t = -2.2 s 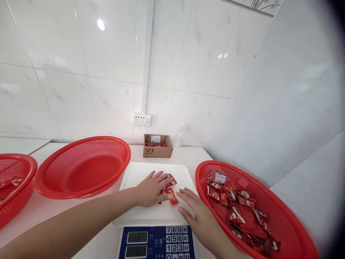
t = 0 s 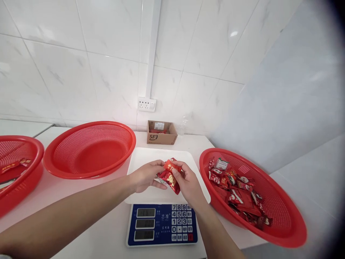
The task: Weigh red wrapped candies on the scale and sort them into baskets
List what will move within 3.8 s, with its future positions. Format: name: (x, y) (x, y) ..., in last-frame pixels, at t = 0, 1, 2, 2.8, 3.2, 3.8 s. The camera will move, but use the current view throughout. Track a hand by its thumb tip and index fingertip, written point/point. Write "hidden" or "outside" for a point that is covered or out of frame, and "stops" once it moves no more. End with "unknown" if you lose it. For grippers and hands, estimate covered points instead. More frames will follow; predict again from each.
small orange-red candy: (171, 166) (173, 162) (172, 163) (163, 169) (162, 168) hidden
red candy with gold character: (171, 181) (175, 174) (177, 176) (170, 181) (169, 185) hidden
red candy with gold circles: (173, 160) (173, 160) (173, 160) (173, 160) (173, 160) (169, 167)
small white and red candy: (161, 180) (159, 171) (159, 168) hidden hidden hidden
left hand: (171, 168)/(170, 169) (176, 179)/(171, 171) (173, 170)/(171, 163) (173, 177)/(168, 169) (170, 172)/(167, 165) (122, 150)/(123, 139)

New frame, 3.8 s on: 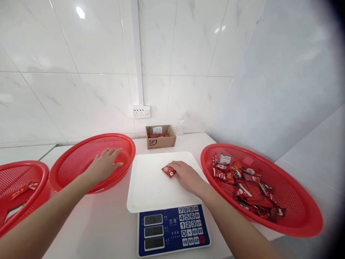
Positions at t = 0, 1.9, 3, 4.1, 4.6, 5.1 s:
red candy with gold circles: (169, 170) (87, 169) stops
red polka-dot candy: hidden hidden hidden (223, 159) (156, 175) (156, 175)
left hand: (122, 160)/(122, 149) (141, 189)/(140, 173) unknown
right hand: (177, 173)/(166, 167) (226, 165)/(224, 161) (220, 158)/(221, 155) (218, 152)/(217, 150) (186, 153)/(183, 145) (212, 174)/(211, 170)

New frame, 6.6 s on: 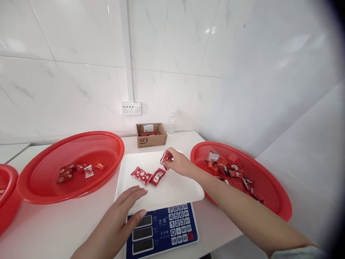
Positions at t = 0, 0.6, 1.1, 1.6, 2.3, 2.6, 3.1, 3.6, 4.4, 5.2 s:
red polka-dot candy: (142, 175) (139, 173) (150, 186) (152, 184) (153, 181) (153, 181) (151, 178) (148, 176) stops
dark red candy with white label: (157, 176) (157, 176) (165, 186) (168, 181) (171, 178) (164, 182) (164, 177) stops
red candy with white lettering: (167, 157) (160, 163) (160, 163) (165, 166) (161, 167) (159, 168) (157, 165) stops
orange candy with yellow lettering: hidden hidden hidden hidden hidden hidden hidden hidden (224, 174) (158, 193)
left hand: (142, 208)/(147, 192) (146, 196)/(151, 178) (156, 192)/(161, 179) (169, 184)/(168, 161) (162, 188)/(162, 165) (161, 192)/(159, 164) (168, 188)/(167, 170) (161, 182)/(165, 163) (128, 212)/(133, 187) (148, 205)/(155, 191)
right hand: (161, 162)/(165, 157) (159, 171)/(156, 159) (167, 196)/(162, 193) (171, 184)/(163, 179) (173, 181)/(166, 173) (167, 185)/(159, 177) (217, 177)/(210, 167) (221, 179)/(224, 181) (231, 176)/(232, 179) (166, 189)/(159, 184)

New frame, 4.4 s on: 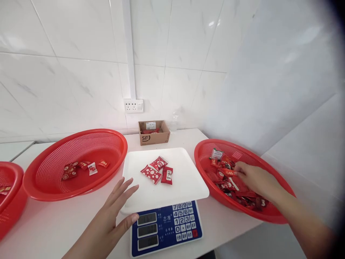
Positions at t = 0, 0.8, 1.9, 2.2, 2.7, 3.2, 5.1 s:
orange candy with yellow lettering: (229, 173) (163, 191) (163, 193) (163, 198) (157, 193) (161, 188) (161, 181)
left hand: (133, 211)/(138, 185) (153, 203)/(160, 190) (158, 196)/(164, 192) (160, 200)/(165, 199) (156, 190)/(155, 196) (169, 189)/(167, 166) unknown
right hand: (236, 175)/(237, 177) (171, 187)/(164, 182) (165, 194)/(162, 195) (164, 199)/(164, 204) (169, 183)/(163, 180) (169, 182)/(162, 179) (218, 154)/(220, 152)

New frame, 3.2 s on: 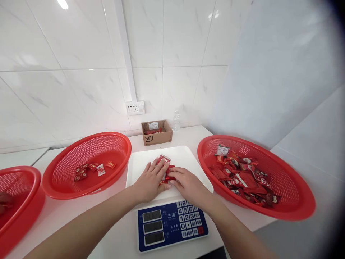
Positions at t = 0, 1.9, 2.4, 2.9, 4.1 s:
orange candy with yellow lettering: (165, 186) (165, 176) stops
white and green packet: (222, 150) (222, 150) (220, 153) (217, 145) (203, 188)
right hand: (173, 179)/(165, 177) (224, 151)/(226, 148) (221, 152)/(222, 149) (220, 148)/(217, 145) (215, 183)/(208, 184)

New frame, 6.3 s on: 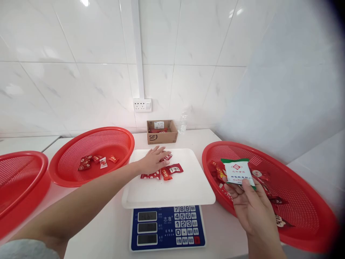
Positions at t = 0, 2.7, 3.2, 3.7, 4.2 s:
red polka-dot candy: (150, 175) (150, 175) (150, 175) (150, 175) (158, 175)
white and green packet: (238, 173) hidden hidden (234, 176) (228, 176)
red plastic basket: (92, 156) hidden (8, 193) stops
red plastic basket: (16, 184) (16, 184) (71, 145) (87, 148) (91, 150)

